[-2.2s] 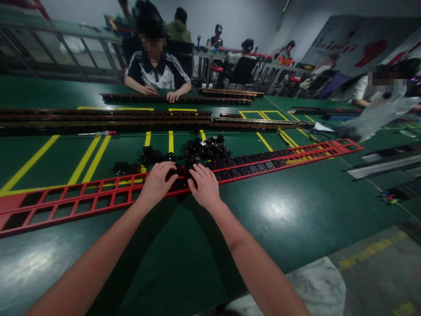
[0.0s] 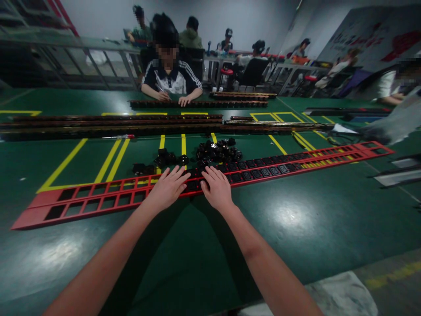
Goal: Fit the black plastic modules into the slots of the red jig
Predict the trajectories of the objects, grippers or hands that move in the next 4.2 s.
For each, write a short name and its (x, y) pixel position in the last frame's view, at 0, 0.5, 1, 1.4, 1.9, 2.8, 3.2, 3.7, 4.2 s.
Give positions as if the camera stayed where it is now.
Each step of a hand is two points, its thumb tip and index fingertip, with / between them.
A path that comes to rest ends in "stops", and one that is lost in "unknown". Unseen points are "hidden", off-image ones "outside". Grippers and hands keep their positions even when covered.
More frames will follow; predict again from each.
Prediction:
black plastic module: (149, 170) (148, 170) (148, 169) (147, 169) (153, 173) (164, 178) (166, 177) stops
left hand: (185, 184)/(190, 174) (154, 174)/(154, 168) (155, 174)/(153, 167) (155, 174)/(157, 168) (155, 175)/(152, 166) (161, 183)/(168, 169) (162, 182)/(167, 168) (163, 182)/(171, 171) (161, 181)/(171, 171)

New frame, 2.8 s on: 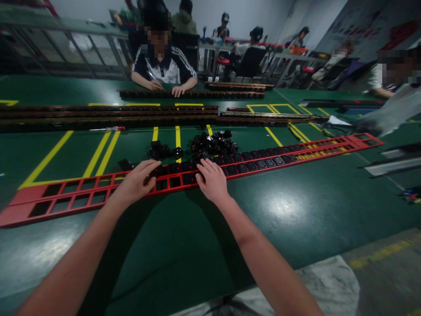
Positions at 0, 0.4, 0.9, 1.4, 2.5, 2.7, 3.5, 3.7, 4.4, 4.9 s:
black plastic module: (125, 165) (125, 165) (125, 165) (125, 165) (125, 165) (125, 165) (125, 165) (131, 168) (147, 172) (149, 179)
left hand: (155, 176)/(161, 162) (156, 175)/(161, 161) (157, 175)/(165, 164) (155, 174)/(165, 164) (157, 172)/(163, 168) (158, 173)/(164, 167) (154, 169)/(155, 160) (143, 167)/(136, 157) (154, 175)/(149, 165) (157, 179)/(149, 170)

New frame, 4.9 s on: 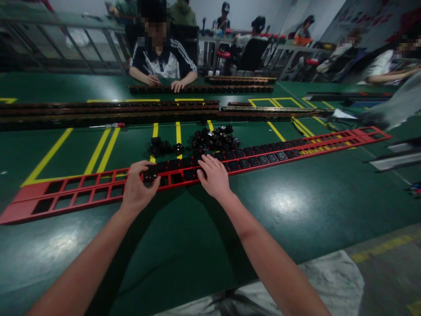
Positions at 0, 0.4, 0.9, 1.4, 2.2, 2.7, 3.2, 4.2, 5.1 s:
black plastic module: (149, 176) (154, 178) (152, 175) (162, 181) stops
left hand: (158, 176)/(149, 167) (161, 176)/(157, 169) (159, 174)/(153, 168) (163, 185)/(167, 173) (161, 180)/(167, 177) (160, 178)/(166, 169) (161, 177)/(167, 171) (162, 177)/(167, 171) (160, 174)/(165, 167)

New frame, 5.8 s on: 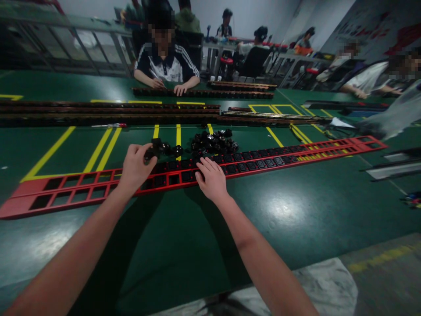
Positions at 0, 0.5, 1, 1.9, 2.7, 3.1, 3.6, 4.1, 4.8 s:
black plastic module: (150, 154) (152, 176) (155, 176) (151, 180) (166, 180) (170, 179) (172, 179) stops
left hand: (155, 158)/(154, 147) (159, 174)/(155, 170) (166, 178)/(158, 166) (158, 177)/(157, 166) (167, 184)/(173, 169) (170, 184)/(177, 174) (170, 185)/(178, 177) (165, 185)/(176, 180) (174, 186)/(175, 182)

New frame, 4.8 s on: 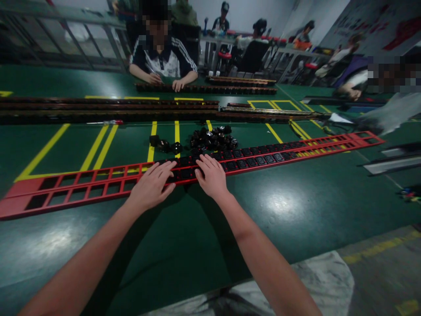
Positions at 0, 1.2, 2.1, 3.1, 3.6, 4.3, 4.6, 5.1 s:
black plastic module: (177, 147) (177, 147) (142, 159) (137, 163) (141, 162) (148, 166) stops
left hand: (173, 183)/(174, 179) (176, 174)/(178, 162) (146, 163)/(146, 147) (143, 165)/(137, 151) (144, 167)/(147, 156) (145, 171)/(150, 158) (146, 170)/(151, 157) (147, 170)/(153, 161)

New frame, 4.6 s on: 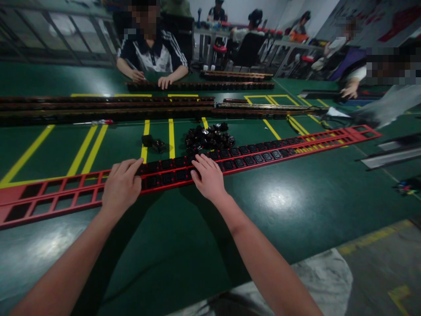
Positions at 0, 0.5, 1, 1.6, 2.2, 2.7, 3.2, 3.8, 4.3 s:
black plastic module: (147, 140) (147, 140) (147, 140) (135, 152) (122, 171) (123, 173) (135, 184) stops
black plastic module: (159, 146) (159, 146) (159, 146) (144, 151) (130, 155) stops
left hand: (138, 173)/(143, 158) (139, 173)/(145, 163) (144, 165)/(147, 157) (147, 156)/(140, 149) (128, 174)/(122, 159) (127, 176)/(123, 164) (134, 188)/(142, 176) stops

